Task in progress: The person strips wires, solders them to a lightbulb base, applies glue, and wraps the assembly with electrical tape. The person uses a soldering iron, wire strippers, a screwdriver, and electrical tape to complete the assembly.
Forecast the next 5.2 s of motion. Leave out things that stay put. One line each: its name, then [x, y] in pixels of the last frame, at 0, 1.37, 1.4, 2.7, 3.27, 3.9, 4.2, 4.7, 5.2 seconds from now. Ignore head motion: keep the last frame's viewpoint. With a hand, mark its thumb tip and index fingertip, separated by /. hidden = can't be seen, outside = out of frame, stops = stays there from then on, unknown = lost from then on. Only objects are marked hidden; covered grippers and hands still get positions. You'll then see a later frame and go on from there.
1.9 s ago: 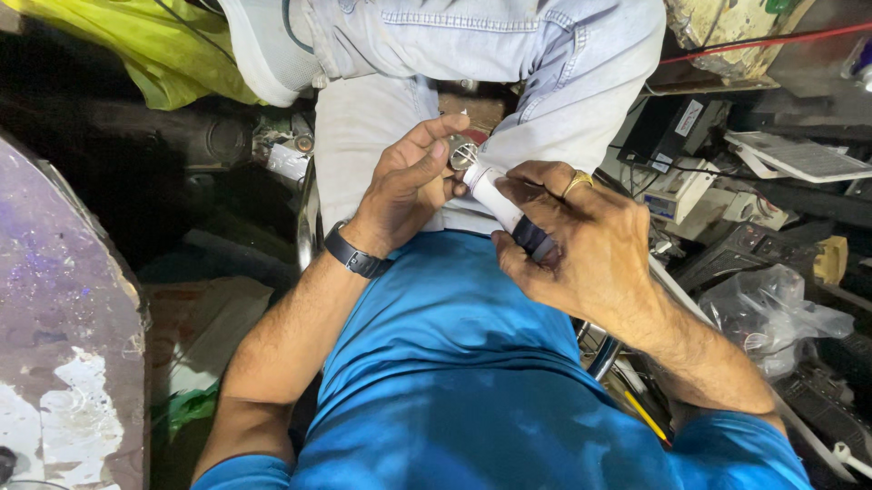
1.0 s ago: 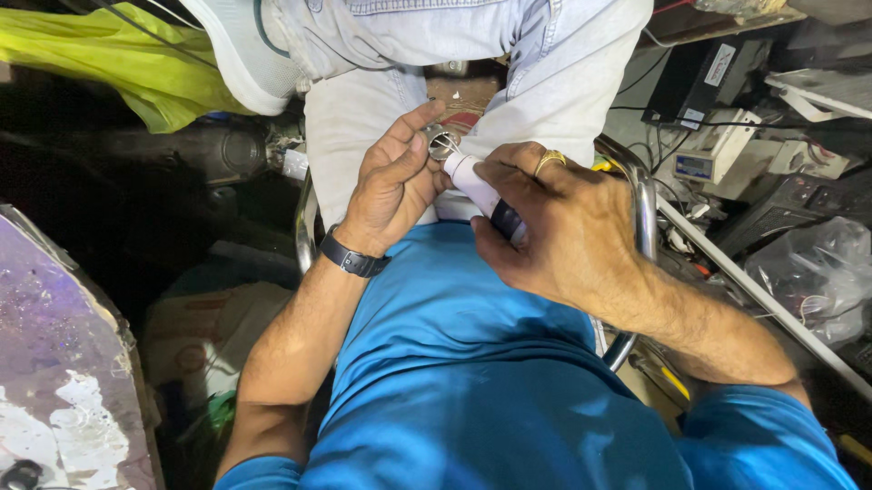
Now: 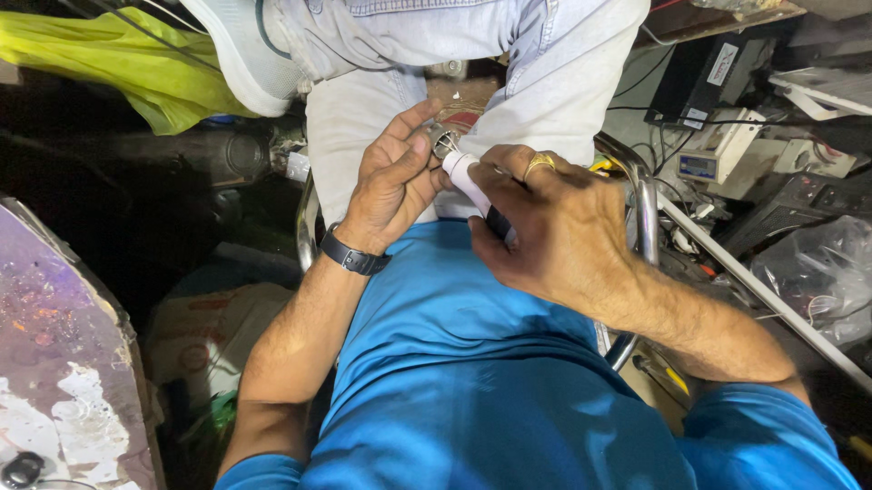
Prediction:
white light bulb with black band: [480, 195] [515, 180] [515, 179] [580, 170] [578, 172] [586, 166] [582, 158] [574, 158] [571, 166]
metal bulb base cap: [441, 142] [511, 128] [510, 129] [606, 153] [613, 151] [613, 147] [607, 144] [595, 144] [593, 154]
left hand: [422, 137]/[441, 102] [511, 153]/[498, 95] [511, 153]/[498, 95] [605, 186]/[606, 90] [598, 197]/[593, 152] [610, 194]/[610, 119] [606, 176]/[608, 131] [580, 172]/[591, 146] [583, 176]/[595, 135]
right hand: [479, 225]/[479, 174] [501, 196]/[544, 134] [506, 195]/[548, 133] [603, 164]/[614, 129] [612, 171]/[621, 128] [610, 169]/[617, 127] [612, 167]/[614, 122] [617, 153]/[607, 130] [619, 146]/[606, 139]

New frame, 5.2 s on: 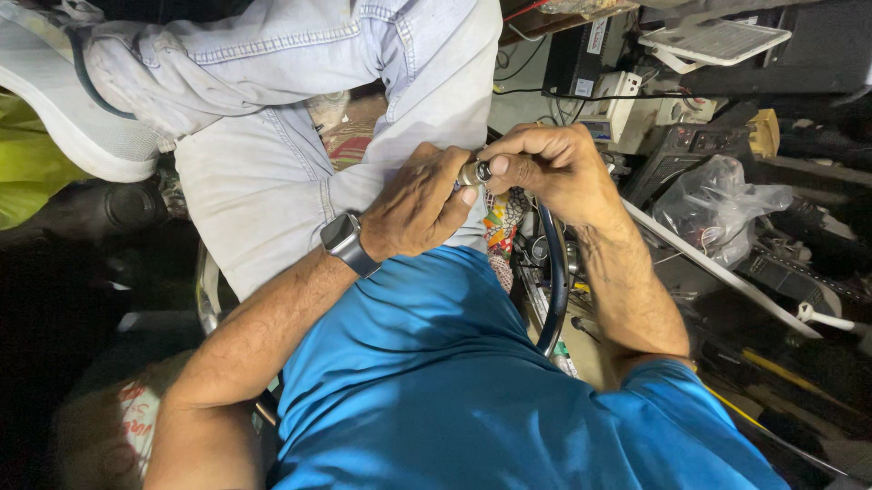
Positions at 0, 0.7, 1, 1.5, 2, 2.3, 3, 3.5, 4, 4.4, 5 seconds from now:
metal bulb base cap: [476, 173] [470, 169] [469, 167] [470, 164] [465, 166] [466, 162] [470, 174] [468, 164] [468, 181] [469, 176] [458, 163]
left hand: [471, 195]/[473, 157] [467, 190]/[464, 150] [463, 189]/[461, 154] [461, 191]/[460, 166] [462, 189]/[459, 149] [463, 189]/[462, 161] [466, 195]/[464, 156] [467, 183]/[468, 145] [467, 200]/[461, 157] [468, 197]/[461, 157] [464, 183]/[461, 143]
right hand: [496, 162]/[484, 157] [489, 174]/[490, 159] [485, 173]/[490, 163] [478, 176]/[492, 165] [481, 178]/[480, 160] [478, 177]/[482, 165] [488, 187]/[490, 181] [477, 180]/[484, 147] [476, 197]/[490, 185] [479, 194]/[486, 185] [481, 177]/[500, 145]

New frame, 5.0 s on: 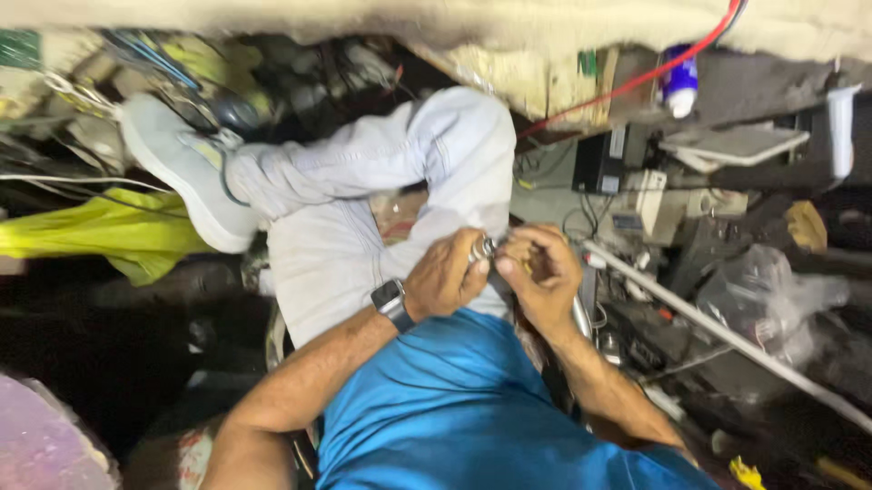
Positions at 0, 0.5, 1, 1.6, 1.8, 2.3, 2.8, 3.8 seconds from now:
white light bulb with black band: [473, 259] outside outside hidden outside outside outside outside
metal bulb base cap: [484, 248] outside hidden hidden hidden hidden hidden hidden
left hand: [489, 263]/[486, 232] outside unknown
right hand: [504, 258]/[519, 234] [665, 63]/[692, 39] outside outside outside outside outside outside

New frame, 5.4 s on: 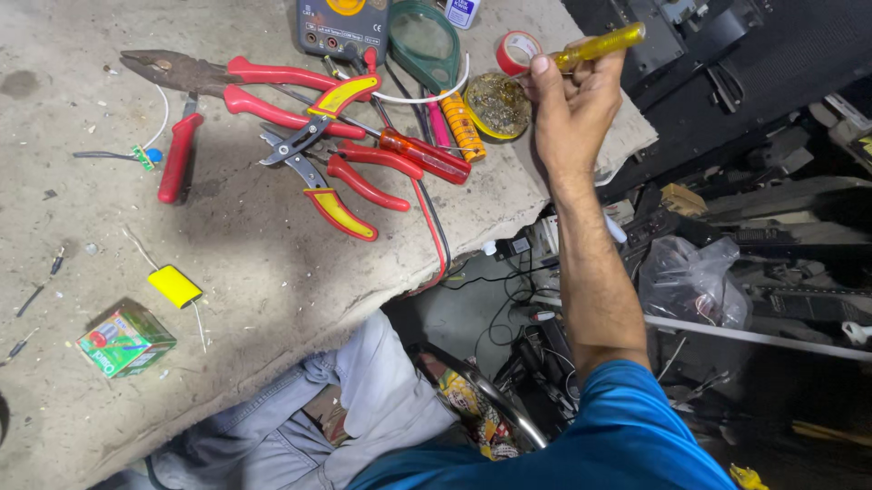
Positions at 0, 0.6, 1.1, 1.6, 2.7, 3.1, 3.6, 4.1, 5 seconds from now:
yellow screwdriver: [583, 52] [565, 52] [509, 137] outside outside outside outside outside [326, 262]
right hand: [545, 59]/[575, 44] [537, 57]/[569, 46] [509, 109]/[522, 111] outside outside outside outside outside [319, 271]/[342, 160]

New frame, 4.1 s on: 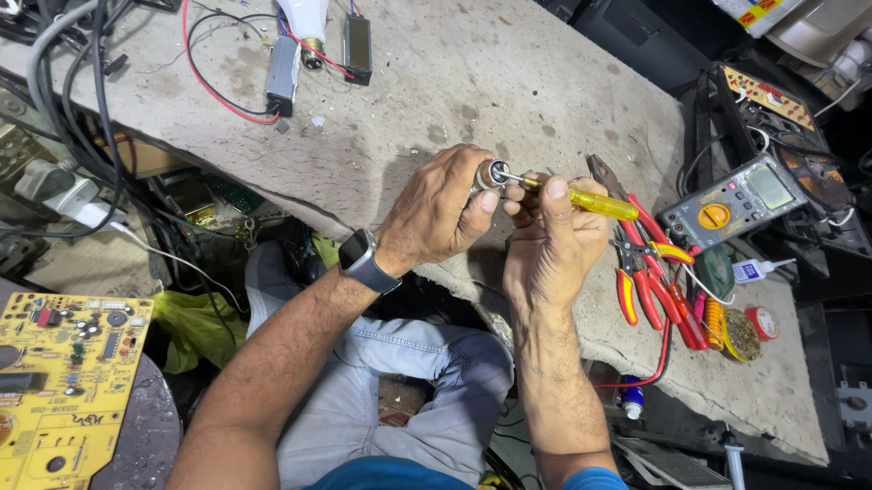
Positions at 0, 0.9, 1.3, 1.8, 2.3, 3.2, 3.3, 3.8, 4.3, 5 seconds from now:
white light bulb with black band: [477, 186] [480, 212] [487, 216] [463, 214] [470, 210] [481, 214] [483, 214] stops
metal bulb base cap: [493, 174] [479, 181] [476, 178] [465, 172] [454, 167] [467, 170] [471, 168] [471, 174] [474, 174] [479, 177]
yellow screwdriver: [578, 197] [788, 327] [694, 288] stops
soldering iron with pale blue handle: [733, 457] [733, 457] [733, 457] [733, 457] outside [721, 384] [725, 390] [702, 383] [698, 378] [695, 373]
left hand: [495, 195]/[489, 162] [487, 199]/[480, 177] [491, 201]/[475, 178] [467, 217]/[456, 185] [464, 203]/[449, 161] [478, 208]/[469, 166] [478, 203]/[467, 164] [474, 203]/[471, 164] [479, 201]/[473, 167] [483, 201]/[478, 173]
right hand: [560, 186]/[573, 181] [713, 324]/[749, 297] [700, 315]/[716, 297] outside/[728, 485] outside [736, 403]/[720, 397] [744, 413]/[725, 403] [724, 404]/[701, 403] [718, 398]/[696, 396] [719, 395]/[696, 392]

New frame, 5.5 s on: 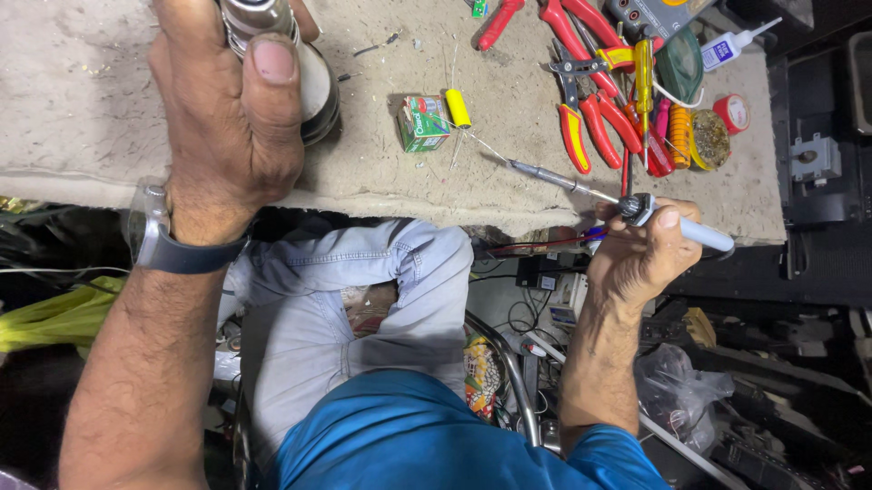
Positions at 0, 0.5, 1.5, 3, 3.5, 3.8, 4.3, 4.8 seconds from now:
white light bulb with black band: [307, 82] [306, 76] [293, 71] [276, 15] [281, 19] [280, 18] [287, 18] [285, 35]
metal bulb base cap: [255, 10] [261, 9] outside outside outside outside outside outside
soldering iron with pale blue handle: [646, 210] [644, 203] [635, 185] [664, 32] outside outside outside [736, 93]
left hand: [268, 59]/[264, 5] [267, 59]/[269, 8] [279, 60]/outside [307, 29]/outside [311, 30]/outside [313, 30]/outside [317, 31]/outside [314, 45]/outside
right hand: [676, 216]/[653, 216] [672, 207]/[651, 208] [666, 183]/[646, 189] [727, 29]/[666, 59] outside/[625, 10] outside/[631, 1] outside/[655, 15] [791, 105]/[713, 112]

